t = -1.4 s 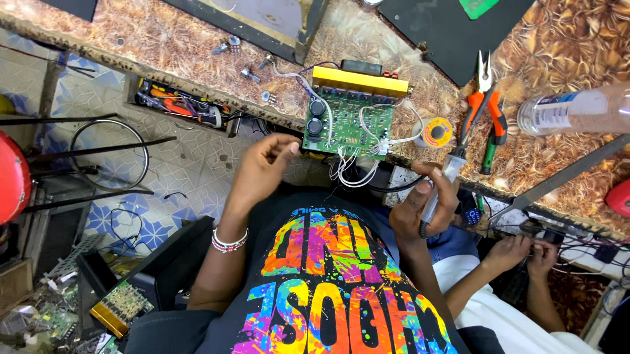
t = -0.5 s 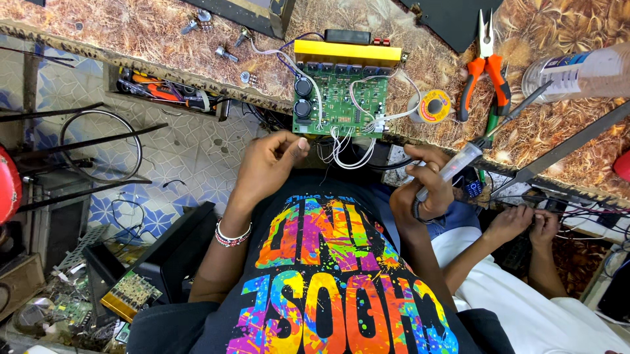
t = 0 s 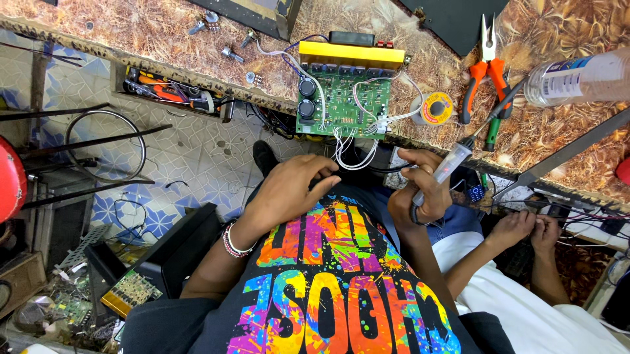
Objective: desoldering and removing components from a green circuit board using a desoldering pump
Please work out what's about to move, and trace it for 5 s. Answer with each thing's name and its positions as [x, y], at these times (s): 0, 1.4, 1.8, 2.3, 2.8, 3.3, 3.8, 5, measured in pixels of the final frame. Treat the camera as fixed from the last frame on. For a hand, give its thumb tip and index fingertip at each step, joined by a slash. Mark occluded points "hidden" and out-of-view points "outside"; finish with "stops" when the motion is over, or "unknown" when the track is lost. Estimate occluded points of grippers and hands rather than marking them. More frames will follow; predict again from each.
soldering iron with clear handle: [461, 152] [451, 152] [450, 152] [451, 154] [450, 153] [454, 155] [454, 154] [433, 129]
left hand: [336, 179]/[337, 168] [342, 190]/[343, 178] [347, 190]/[352, 177] [351, 199]/[358, 177] [355, 202]/[358, 185] [376, 207]/[360, 190] [379, 192]/[364, 176] [381, 194]/[362, 183]
right hand: [426, 168]/[400, 175] [421, 166]/[393, 175] [420, 166]/[393, 173] [421, 168]/[394, 175] [420, 168]/[394, 175] [421, 174]/[399, 177] [424, 171]/[402, 174] [368, 126]/[389, 132]

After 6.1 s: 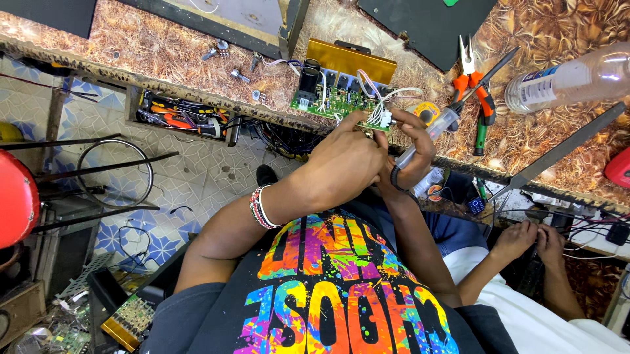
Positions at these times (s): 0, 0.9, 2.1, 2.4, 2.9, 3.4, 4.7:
soldering iron with clear handle: [447, 118] [441, 130] [428, 146] [431, 142] [439, 139] [440, 137] [460, 109]
green circuit board with gold heatsink: [346, 88] [343, 101] [343, 106] [345, 105] [349, 101] [349, 99] [350, 88]
left hand: [375, 176]/[372, 156] [301, 143]/[311, 142] [327, 150]/[328, 153] [346, 161]/[344, 140] [358, 145]/[358, 124] [363, 147]/[363, 121] [333, 133]/[334, 125]
right hand: [375, 126]/[405, 129] [371, 138]/[401, 141] [371, 150]/[391, 154] [370, 147]/[394, 152] [371, 145]/[399, 150] [372, 143]/[400, 148] [388, 118]/[418, 120]

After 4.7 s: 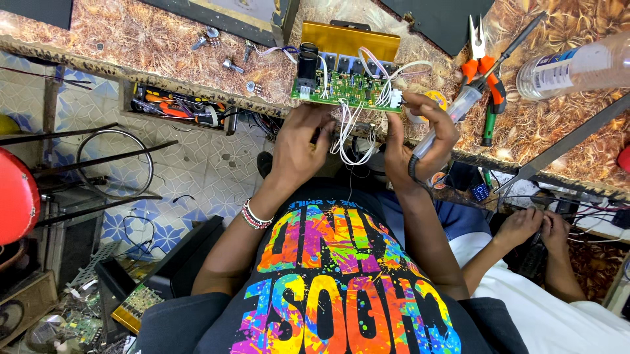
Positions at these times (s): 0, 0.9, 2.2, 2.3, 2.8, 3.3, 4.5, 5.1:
soldering iron with clear handle: [469, 97] [431, 128] [459, 138] [466, 138] [462, 136] [459, 133] [453, 133] [449, 132]
green circuit board with gold heatsink: [348, 75] [342, 91] [346, 84] stops
left hand: [331, 123]/[333, 114] [323, 161]/[331, 157] [318, 134]/[325, 130] [321, 135]/[325, 128] [327, 141]/[326, 135] [325, 155]/[321, 154] [342, 172]/[340, 137] [324, 152]/[331, 133]
right hand: [390, 108]/[423, 110] [375, 132]/[395, 135] [415, 148]/[422, 148] [421, 149]/[431, 147] [418, 148]/[430, 145] [415, 147]/[427, 142] [413, 148]/[423, 143] [411, 147]/[419, 144]

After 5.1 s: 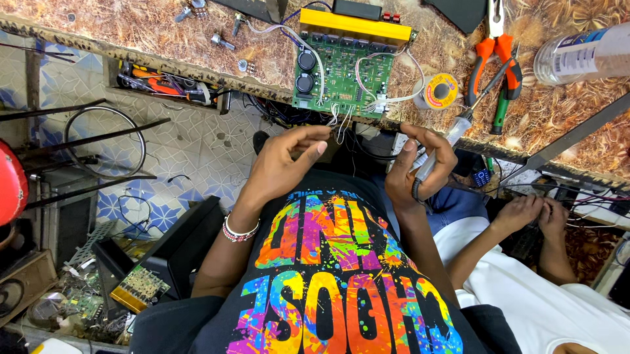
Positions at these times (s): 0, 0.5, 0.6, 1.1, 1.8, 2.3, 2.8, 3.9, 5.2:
soldering iron with clear handle: [460, 127] [451, 144] [453, 144] [461, 139] [470, 137] [467, 138] [466, 138] [453, 143] [441, 181]
metal potentiometer with attached wires: hidden hidden hidden hidden hidden hidden hidden [335, 163] [338, 178]
left hand: [322, 145]/[330, 122] [325, 123]/[331, 115] [329, 125]/[332, 116] [327, 126]/[331, 120] [320, 126]/[318, 114] [322, 121]/[315, 106] [314, 118]/[314, 132] [329, 169]/[344, 154] [327, 156]/[358, 145]
right hand: [417, 142]/[427, 139] [414, 156]/[411, 155] [417, 156]/[413, 155] [423, 155]/[422, 153] [432, 153]/[432, 152] [431, 155]/[430, 151] [431, 155]/[432, 151] [417, 160]/[417, 157] [364, 179]/[389, 200]

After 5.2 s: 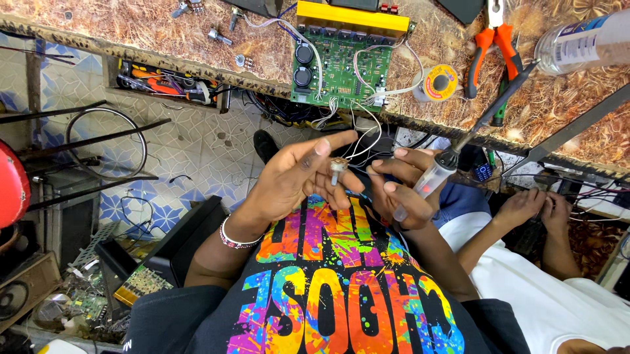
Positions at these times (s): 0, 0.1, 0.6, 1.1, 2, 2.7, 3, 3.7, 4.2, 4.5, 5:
soldering iron with clear handle: [441, 169] [445, 169] [447, 159] [393, 171] [433, 109] [484, 98] [480, 96] [474, 95] [478, 32] outside outside
metal potentiometer with attached wires: [337, 169] [336, 166] [333, 135] [301, 105] [367, 133] [398, 127] [395, 123] [391, 122] [396, 66] [398, 35] [382, 14]
left hand: [325, 147]/[356, 135] [326, 151]/[357, 129] [338, 143]/[341, 119] [316, 111]/[315, 86] [355, 141]/[356, 104] [353, 145]/[367, 141] [362, 155]/[359, 135] [365, 151]/[359, 138] [337, 150]/[327, 154] [329, 141]/[331, 142] [334, 144]/[341, 141]
right hand: [363, 170]/[388, 189] [365, 170]/[391, 190] [367, 169]/[392, 181] [352, 189]/[354, 193] [349, 154]/[383, 147] [392, 135]/[430, 128] [389, 136]/[431, 129] [382, 134]/[423, 127] [386, 83]/[426, 68] [384, 46]/[423, 29] [374, 19]/outside

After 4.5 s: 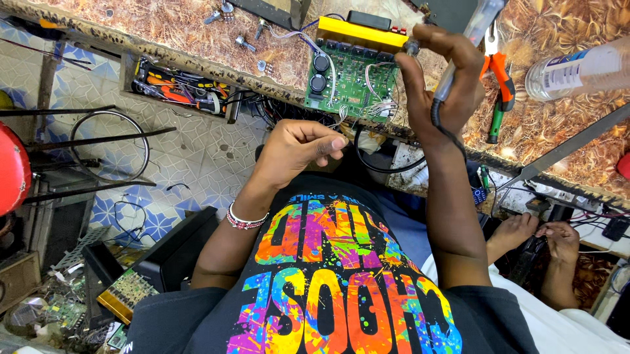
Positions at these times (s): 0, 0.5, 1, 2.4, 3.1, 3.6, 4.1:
soldering iron with clear handle: [485, 14] [451, 6] [448, 4] [441, 132] [468, 128] stops
metal potentiometer with attached wires: [411, 46] [398, 30] [401, 28] [409, 35] hidden hidden hidden
left hand: [342, 140]/[343, 142] [346, 143]/[352, 143] [351, 122]/[349, 120] [361, 111]/[359, 112] [374, 104]/[373, 106] stops
right hand: [400, 54]/[435, 40] [391, 32]/[416, 14] [393, 27]/[413, 11] [374, 130]/[396, 141] [389, 123]/[416, 138] stops

